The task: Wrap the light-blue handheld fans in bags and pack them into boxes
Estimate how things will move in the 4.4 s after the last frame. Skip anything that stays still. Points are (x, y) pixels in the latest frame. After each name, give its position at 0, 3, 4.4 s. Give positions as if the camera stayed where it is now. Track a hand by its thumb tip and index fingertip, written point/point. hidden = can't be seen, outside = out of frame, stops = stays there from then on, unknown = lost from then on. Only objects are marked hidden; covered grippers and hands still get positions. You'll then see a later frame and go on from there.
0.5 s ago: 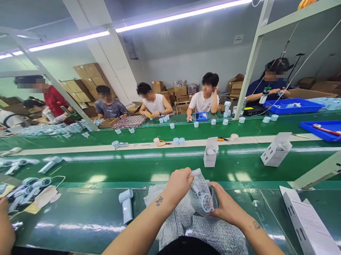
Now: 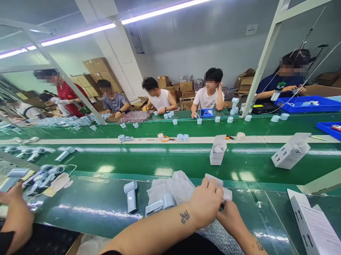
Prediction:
light-blue handheld fan: (161, 205) hidden (231, 239)
bubble wrap bag: hidden (216, 202) (213, 184)
left hand: (217, 201)/(217, 194) (210, 190)/(214, 190) (210, 212)/(215, 215)

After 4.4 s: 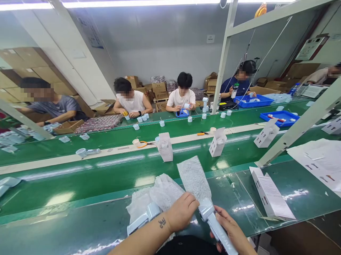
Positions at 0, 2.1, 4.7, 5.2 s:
light-blue handheld fan: (216, 225) (214, 214) hidden hidden
bubble wrap bag: (194, 181) (216, 214) hidden hidden
light-blue handheld fan: (144, 219) (144, 219) (156, 219) (147, 212)
bubble wrap bag: hidden hidden (169, 197) (177, 206)
right hand: (213, 212)/(210, 207) (224, 185)/(222, 186) (157, 187)/(165, 180) (174, 200)/(183, 193)

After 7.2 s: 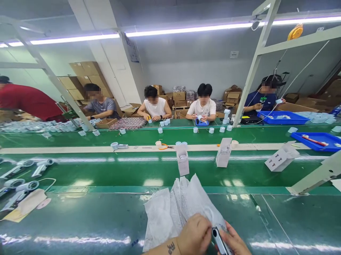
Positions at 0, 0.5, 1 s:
light-blue handheld fan: (217, 235) (200, 234) (181, 232)
bubble wrap bag: (204, 205) (219, 224) (179, 234)
left hand: (209, 227)/(213, 228) (202, 234)/(206, 223) (192, 212)/(191, 220)

